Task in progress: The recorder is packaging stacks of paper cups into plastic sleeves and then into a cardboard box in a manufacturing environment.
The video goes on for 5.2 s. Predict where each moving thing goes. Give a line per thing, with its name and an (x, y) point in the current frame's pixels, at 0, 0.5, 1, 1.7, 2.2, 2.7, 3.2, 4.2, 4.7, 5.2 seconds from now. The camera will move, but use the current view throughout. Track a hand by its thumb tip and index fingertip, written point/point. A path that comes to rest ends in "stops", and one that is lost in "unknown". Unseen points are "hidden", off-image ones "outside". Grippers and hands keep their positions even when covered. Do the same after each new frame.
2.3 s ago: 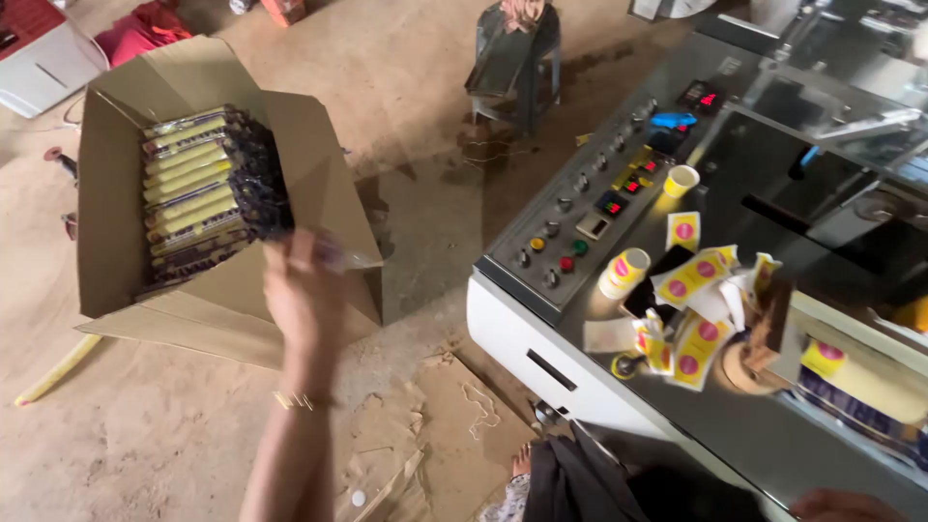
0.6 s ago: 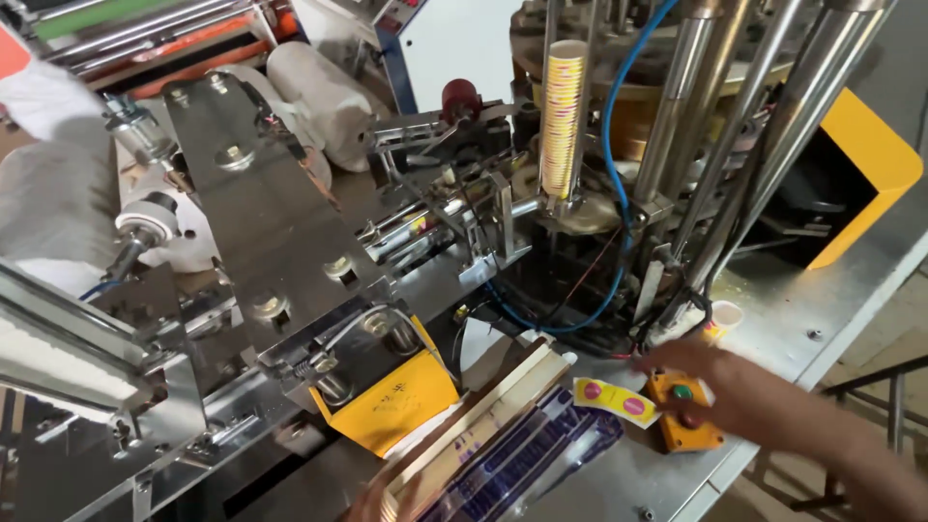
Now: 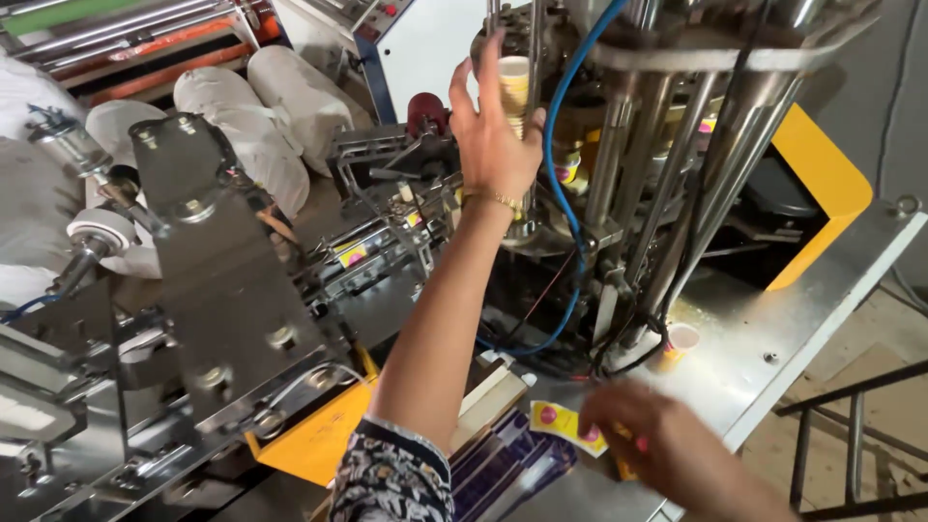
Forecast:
stack of yellow paper cups: (512, 99) (509, 83) (425, 287) outside outside outside outside outside stops
single yellow paper cup: hidden hidden hidden hidden hidden hidden (385, 469) (506, 498) outside outside
left hand: (535, 114)/(492, 37) (515, 135)/(496, 62) (516, 105)/(538, 24) (400, 521)/(424, 487) outside/(397, 480) (387, 497)/(375, 462) (395, 496)/(371, 463) outside outside outside
right hand: (605, 440)/(590, 428) (642, 497)/(625, 496) (634, 502)/(619, 492) outside outside (409, 478)/(408, 460) (405, 475)/(407, 468) (534, 479)/(528, 487) (533, 519)/(530, 500) outside/(423, 480)

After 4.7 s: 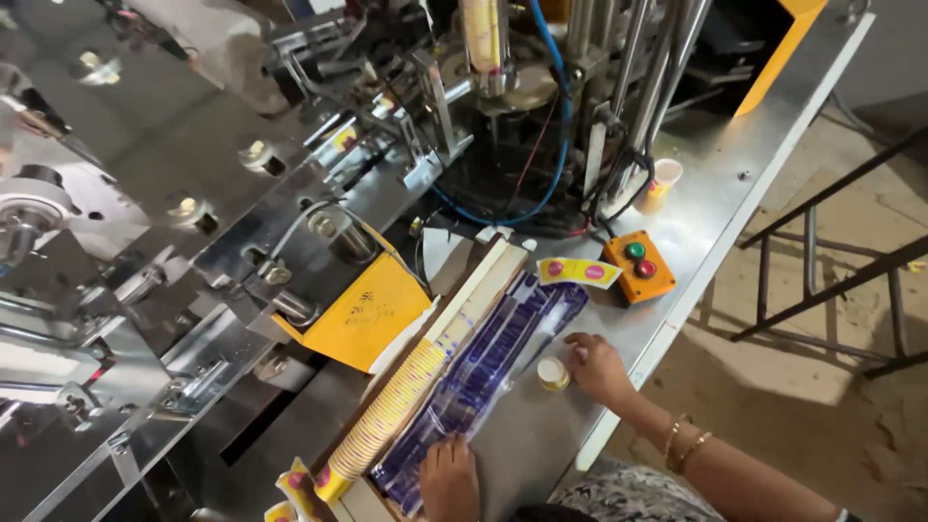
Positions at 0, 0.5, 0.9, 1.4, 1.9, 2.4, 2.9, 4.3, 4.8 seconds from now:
clear plastic sleeve with blue print: (471, 377) (473, 380) (440, 405) (445, 437) (434, 456) (369, 507) outside outside outside
left hand: (469, 451)/(461, 434) (427, 432)/(435, 416) (392, 488)/(385, 463) (405, 473)/(401, 472) (387, 497)/(375, 475) outside/(299, 516) outside outside outside
right hand: (571, 362)/(564, 348) (493, 381)/(474, 342) (484, 332)/(480, 323) (461, 392)/(455, 384) (448, 460)/(415, 422) (448, 462)/(418, 433) (457, 506)/(421, 467) outside (767, 513)/(760, 500)

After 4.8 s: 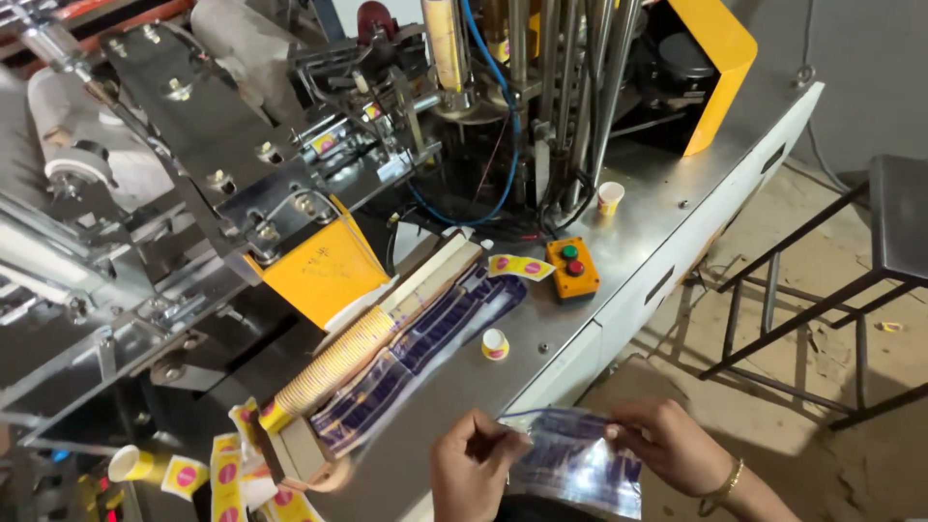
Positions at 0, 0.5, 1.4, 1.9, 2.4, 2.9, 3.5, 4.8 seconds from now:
stack of yellow paper cups: (331, 367) (331, 367) (331, 367) (331, 367) (331, 367) (331, 367) (330, 358) (425, 469)
clear plastic sleeve with blue print: (568, 457) (574, 442) (604, 470) (601, 495) (479, 444) (433, 400) (387, 421) (335, 349)
left hand: (520, 430)/(508, 434) (619, 459)/(598, 457) (608, 475)/(604, 450) (591, 481)/(589, 475) (540, 459)/(525, 463) (355, 426)/(349, 421) (288, 408)/(283, 385) (366, 372)/(365, 336)
right hand: (607, 432)/(605, 424) (625, 454)/(620, 437) (627, 460)/(623, 444) (604, 468)/(600, 453) (562, 442)/(560, 417) (489, 350)/(479, 335) (407, 337)/(408, 338) (374, 303)/(384, 298)

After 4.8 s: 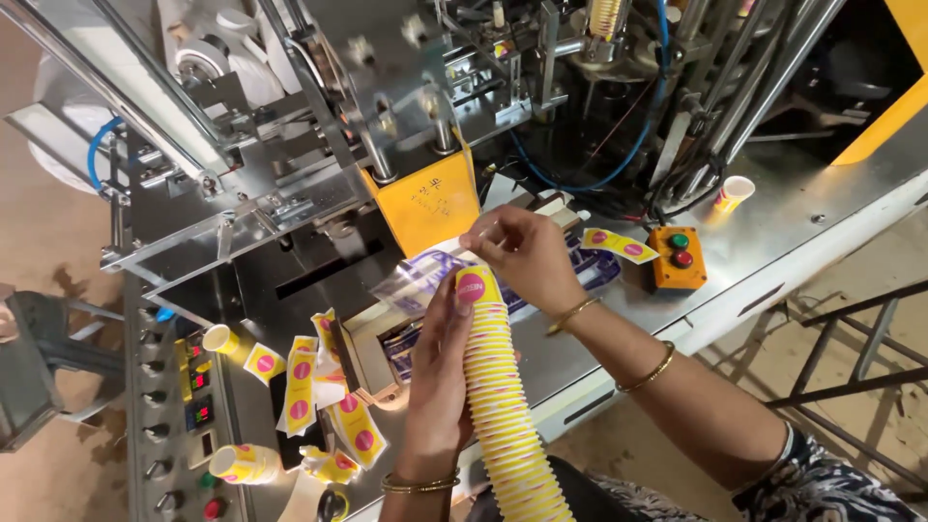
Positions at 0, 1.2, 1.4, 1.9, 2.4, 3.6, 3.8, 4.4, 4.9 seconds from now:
stack of yellow paper cups: (503, 413) (572, 486) (604, 508) (680, 499) (634, 512) (669, 481) (657, 468) (676, 480) (646, 521)
clear plastic sleeve with blue print: (428, 278) (559, 464) (584, 482) (661, 490) (613, 497) (653, 460) (647, 452) (667, 467) (639, 503)
left hand: (461, 307)/(458, 273) (553, 504)/(525, 508) (588, 471)/(567, 460) (618, 499)/(655, 470) (586, 492)/(583, 509) (630, 445)/(631, 436) (626, 448)/(628, 447) (634, 454)/(652, 443) (623, 514)/(629, 494)
right hand: (471, 243)/(479, 241) (612, 500)/(633, 489) (607, 479)/(616, 475) (716, 474)/(702, 451) (718, 520)/(702, 510) (652, 474)/(666, 462) (656, 473)/(666, 460) (694, 486)/(692, 468) (658, 497)/(653, 496)

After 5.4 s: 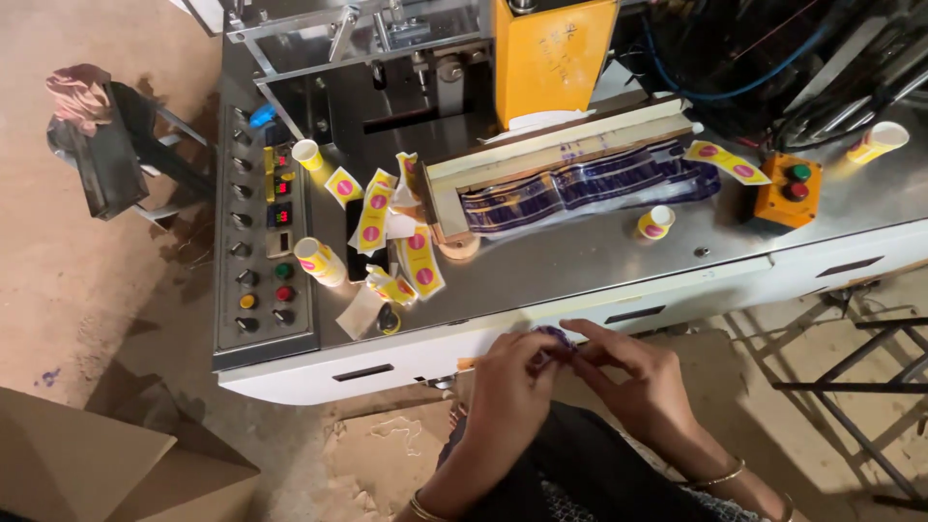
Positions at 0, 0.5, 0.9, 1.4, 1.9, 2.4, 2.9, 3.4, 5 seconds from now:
stack of yellow paper cups: (555, 355) (511, 354) (498, 360) outside hidden hidden hidden hidden hidden
clear plastic sleeve with blue print: (555, 344) (515, 344) (498, 353) outside hidden hidden hidden hidden hidden
single yellow paper cup: (655, 223) (655, 223) (655, 223) (655, 223) (655, 223) (587, 197) (521, 172) (451, 182) hidden
left hand: (558, 363)/(555, 345) (495, 323)/(478, 314) (505, 380)/(491, 324) outside (363, 299)/(345, 273) (686, 238)/(704, 230) (531, 169)/(526, 160) (455, 196)/(457, 180) (571, 231)/(573, 212)
right hand: (574, 364)/(569, 321) (544, 360)/(535, 326) (526, 357)/(518, 312) (488, 357)/(470, 327) (569, 334)/(555, 289) (678, 281)/(702, 249) (674, 258)/(672, 235) (623, 256)/(616, 228) (739, 107)/(730, 104)

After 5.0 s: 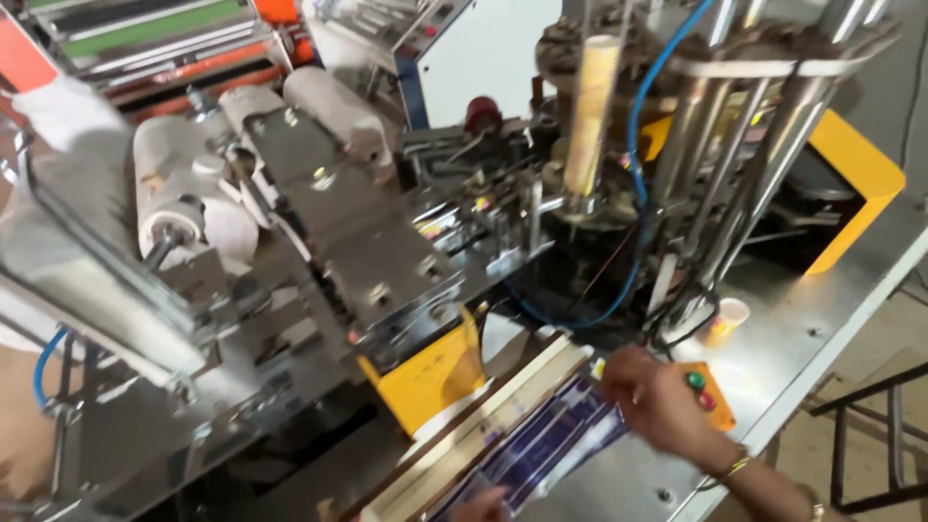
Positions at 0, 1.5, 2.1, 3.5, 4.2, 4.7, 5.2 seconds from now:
single yellow paper cup: hidden (414, 456) outside (363, 517) stops
stack of yellow paper cups: (592, 109) (642, 240) (426, 472) (417, 468) stops
long stack of yellow paper cups: hidden hidden outside (543, 483) (550, 491) outside outside
short stack of yellow paper cups: hidden hidden hidden hidden hidden (616, 391) (527, 391)
left hand: (519, 500)/(512, 478) (602, 311)/(601, 247) (405, 495)/(401, 468) (534, 489)/(524, 448) outside/(481, 507) (563, 503)/(546, 467) (533, 505)/(516, 478)
right hand: (618, 394)/(609, 393) (703, 294)/(700, 282) (470, 474)/(466, 423) (584, 450)/(584, 414) (577, 466)/(617, 403) (611, 404)/(645, 359) (512, 398)/(556, 373)

